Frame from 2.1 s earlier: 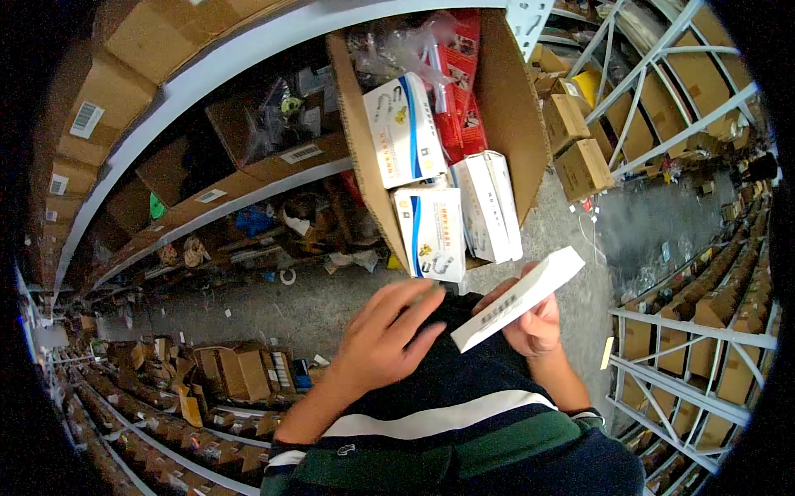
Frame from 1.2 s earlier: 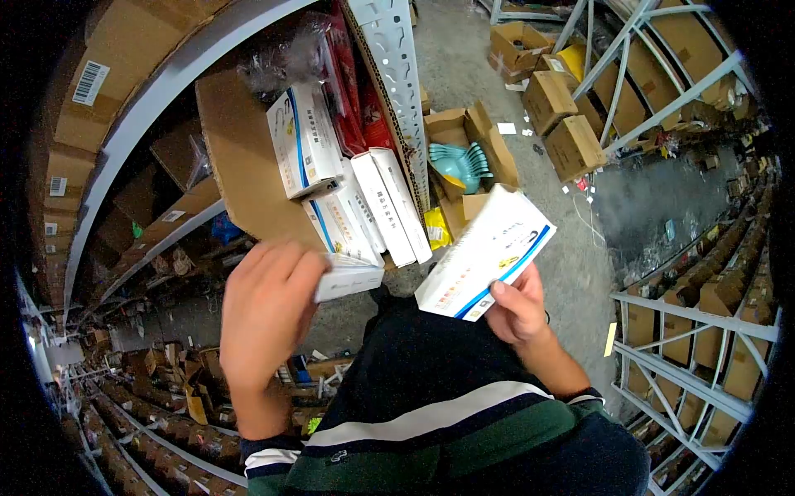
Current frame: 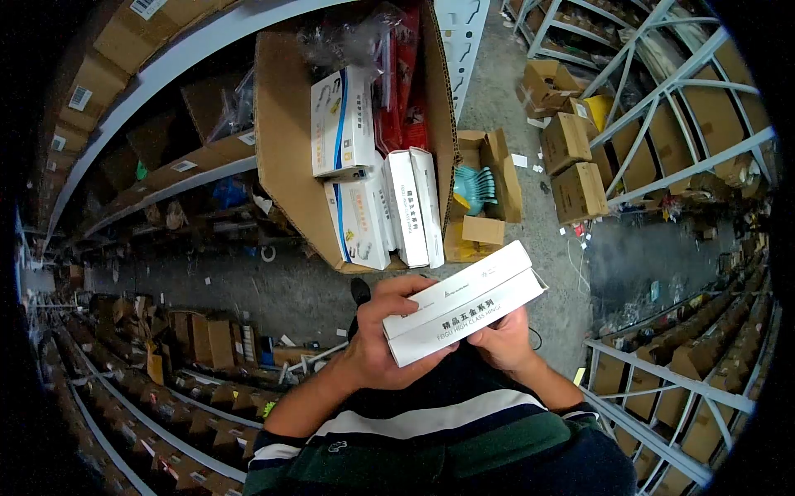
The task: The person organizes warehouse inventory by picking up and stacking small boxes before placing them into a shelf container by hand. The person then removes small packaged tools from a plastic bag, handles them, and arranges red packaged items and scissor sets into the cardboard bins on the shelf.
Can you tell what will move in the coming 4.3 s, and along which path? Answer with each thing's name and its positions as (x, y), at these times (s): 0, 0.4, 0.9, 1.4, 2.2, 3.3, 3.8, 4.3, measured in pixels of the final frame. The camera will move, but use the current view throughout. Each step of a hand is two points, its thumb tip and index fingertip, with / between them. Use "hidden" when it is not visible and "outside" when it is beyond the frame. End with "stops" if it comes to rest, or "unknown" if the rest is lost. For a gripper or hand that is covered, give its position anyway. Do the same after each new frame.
white box with blue stripe: (470, 319) (442, 335) (449, 334) (491, 306) (483, 315) (382, 321) hidden hidden
white box with blue stripe: (456, 286) (444, 300) (450, 302) (454, 303) hidden hidden hidden hidden
white box with blue stripe: (342, 120) (342, 120) (342, 120) (338, 108) (426, 268) (295, 362) (336, 340) (349, 348)
left hand: (448, 347)/(415, 302) (415, 359)/(401, 285) (433, 346)/(450, 273) (357, 168)/(349, 122) (413, 369)/(432, 359) (222, 342)/(267, 312) (293, 309)/(343, 262) (315, 315)/(347, 289)
right hand: (468, 332)/(468, 285) (604, 288)/(509, 238) (454, 365)/(438, 301) (484, 330)/(471, 278) (474, 314)/(472, 270) (386, 328)/(368, 295) (361, 357)/(370, 302) (347, 353)/(370, 303)

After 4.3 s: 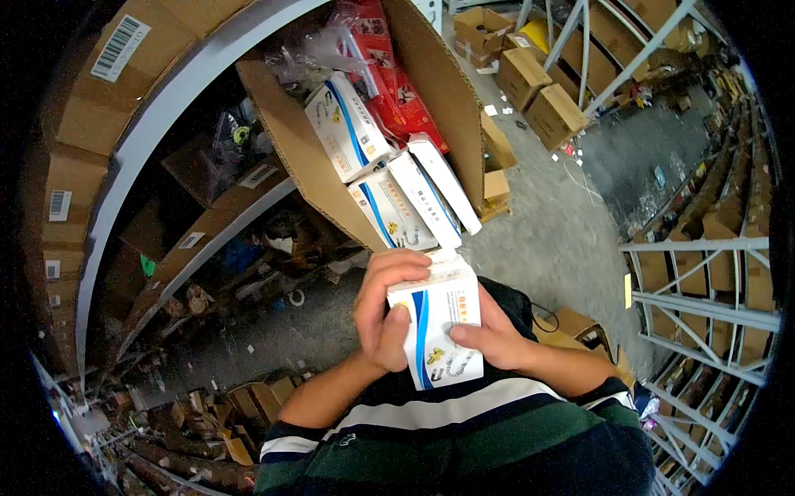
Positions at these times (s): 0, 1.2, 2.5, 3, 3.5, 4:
white box with blue stripe: hidden (526, 241) (525, 265) (541, 243) (542, 245) (548, 249)
white box with blue stripe: hidden (507, 240) (508, 262) (523, 242) (520, 245) (526, 249)
white box with blue stripe: (441, 330) (557, 231) (562, 256) (576, 234) (574, 240) (574, 244)
white box with blue stripe: (424, 200) (395, 226) (490, 258) (505, 239) (503, 245) (509, 252)
white box with blue stripe: (446, 184) (446, 184) (446, 184) (440, 173) (385, 304) (370, 302)
left hand: (406, 307)/(421, 271) (380, 245)/(320, 216) (503, 278)/(453, 215) (442, 189)/(389, 149) (348, 299)/(362, 235) (324, 313)/(350, 253)
right hand: (442, 334)/(438, 280) (553, 245)/(522, 224) (575, 254)/(520, 235) (589, 229)/(539, 214) (603, 227)/(552, 213) (595, 223)/(561, 210)

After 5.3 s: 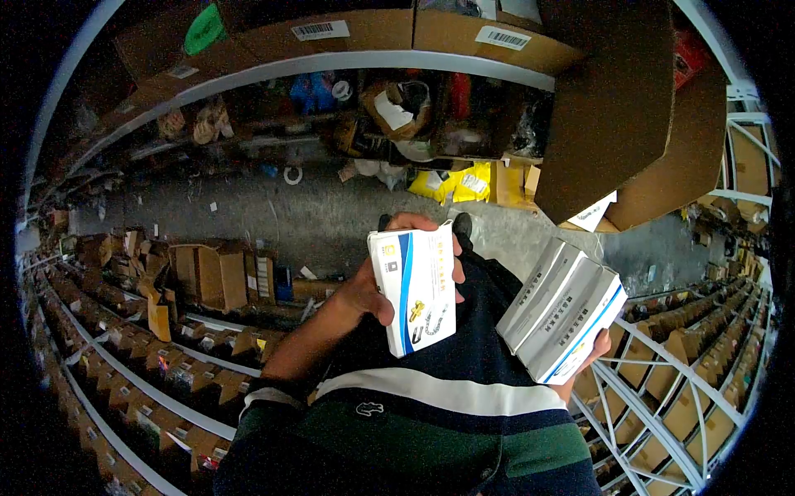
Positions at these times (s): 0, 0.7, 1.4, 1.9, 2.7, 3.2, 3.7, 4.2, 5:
white box with blue stripe: (562, 310) (559, 311) (555, 310) (556, 309) (555, 310) (530, 314) hidden hidden hidden
white box with blue stripe: (547, 300) (543, 300) (541, 298) (540, 299) (540, 300) (517, 303) hidden hidden hidden
white box with blue stripe: (585, 326) (582, 326) (579, 324) (580, 324) (578, 325) (558, 330) (533, 317) hidden hidden
white box with blue stripe: (530, 289) (527, 289) (525, 287) (523, 288) (523, 288) (506, 292) hidden hidden hidden
white box with blue stripe: (415, 288) (413, 294) (414, 308) (416, 312) (425, 307) (437, 299) (517, 371) (502, 379) (640, 342)
left hand: (385, 318)/(437, 223) (343, 260)/(406, 226) (416, 338)/(386, 222) (416, 353)/(402, 252) (430, 347)/(409, 260) (409, 301)/(398, 239) (466, 345)/(482, 283) (498, 354)/(515, 316) (627, 347)/(648, 272)
right hand: (609, 332)/(584, 293) (601, 328)/(579, 297) (604, 329)/(580, 291) (603, 322)/(576, 294) (603, 325)/(580, 292) (584, 331)/(556, 292) (530, 346)/(506, 281) (528, 376)/(524, 284) (633, 352)/(611, 290)

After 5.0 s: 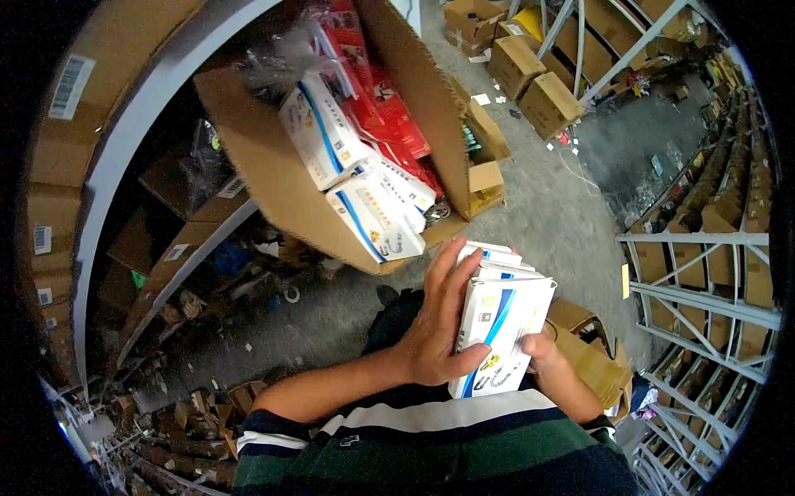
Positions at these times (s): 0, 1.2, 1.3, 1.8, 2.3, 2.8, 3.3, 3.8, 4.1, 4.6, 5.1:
white box with blue stripe: hidden (529, 260) (526, 258) (518, 259) hidden hidden hidden hidden hidden hidden (280, 371)
white box with blue stripe: hidden (509, 261) (506, 258) (504, 255) hidden hidden hidden hidden hidden hidden (297, 363)
white box with blue stripe: hidden (549, 259) (544, 257) (535, 262) hidden hidden hidden hidden hidden hidden (266, 378)
white box with blue stripe: hidden (491, 259) (488, 257) (493, 250) hidden hidden hidden hidden hidden hidden (298, 365)
white box with blue stripe: (502, 335) (573, 255) (568, 256) (564, 260) (562, 228) hidden hidden hidden hidden hidden (249, 384)
white box with blue stripe: (374, 222) (402, 227) (401, 229) (394, 232) (553, 279) (538, 298) (537, 294) (535, 304) (567, 325) (314, 380) hidden
left hand: (490, 346)/(471, 250) (395, 225)/(373, 166) (383, 217)/(373, 171) (382, 226)/(383, 193) (577, 269)/(574, 202) (563, 251)/(562, 214) (557, 248)/(549, 200) (552, 320)/(512, 224) (550, 372)/(500, 238) (316, 417)/(340, 327) (252, 361)/(302, 315)
right hand: (526, 340)/(490, 277) (583, 237)/(537, 223) (582, 241)/(536, 225) (578, 245)/(531, 230) (569, 250)/(520, 227) (570, 250)/(536, 211) (584, 263)/(523, 214) (581, 291)/(534, 219) (531, 330)/(503, 237) (327, 427)/(312, 304) (298, 406)/(272, 317)

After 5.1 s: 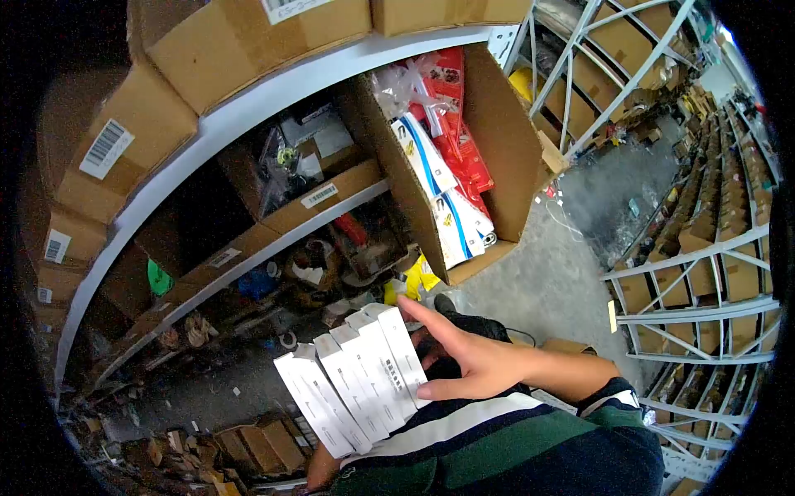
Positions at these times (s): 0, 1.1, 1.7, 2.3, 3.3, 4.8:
white box with blue stripe: (353, 386) (362, 387) (358, 396) (364, 405) hidden hidden
white box with blue stripe: (374, 374) (383, 373) (375, 381) (384, 394) hidden hidden
white box with blue stripe: (335, 394) (343, 398) (342, 410) (347, 417) hidden hidden
white box with blue stripe: (397, 365) (406, 356) (392, 365) (401, 381) hidden hidden
white box with blue stripe: (313, 403) (321, 411) (321, 419) (327, 424) hidden hidden
white box with blue stripe: hidden hidden hidden hidden (417, 391) (457, 379)
white box with blue stripe: (457, 231) (524, 238) (419, 331) (433, 347) (408, 281) (379, 308)
left hand: (335, 370)/(367, 331) (347, 382)/(372, 332) (350, 409)/(359, 356) (361, 411)/(364, 359) (429, 411)/(424, 364) (433, 360)/(381, 329)
right hand: (421, 395)/(402, 302) (537, 279)/(545, 243) (449, 365)/(430, 302) (457, 368)/(433, 317) (455, 375)/(439, 270) (492, 351)/(406, 294)

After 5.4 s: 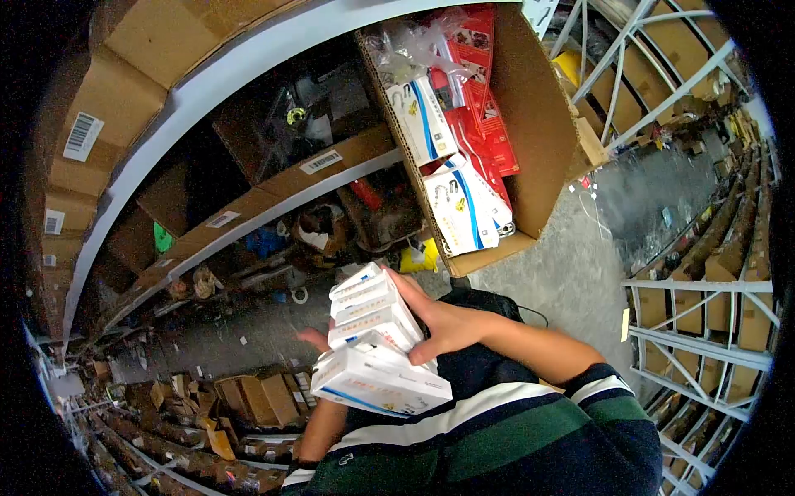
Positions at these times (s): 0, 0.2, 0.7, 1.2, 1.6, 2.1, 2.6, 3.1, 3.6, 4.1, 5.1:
white box with blue stripe: (379, 383) (376, 385) (381, 390) (370, 381) (350, 341) (331, 328) (323, 330) (312, 342) (312, 354) (354, 385) (471, 372)
white box with blue stripe: (355, 277) (359, 276) (347, 284) (326, 297) hidden hidden hidden hidden hidden hidden (515, 298)
left hand: (293, 328)/(354, 294) (283, 325)/(341, 287) (305, 302)/(370, 284) (307, 347)/(355, 315) (298, 363)/(324, 307) unknown
right hand: (413, 371)/(387, 263) (407, 374)/(397, 265) (431, 395)/(397, 269) (400, 399)/(367, 287) (365, 364)/(359, 292) (331, 353)/(341, 287) (359, 325)/(355, 298) (340, 338)/(338, 313) (330, 384)/(321, 343) (360, 427)/(413, 371) (474, 405)/(510, 338)

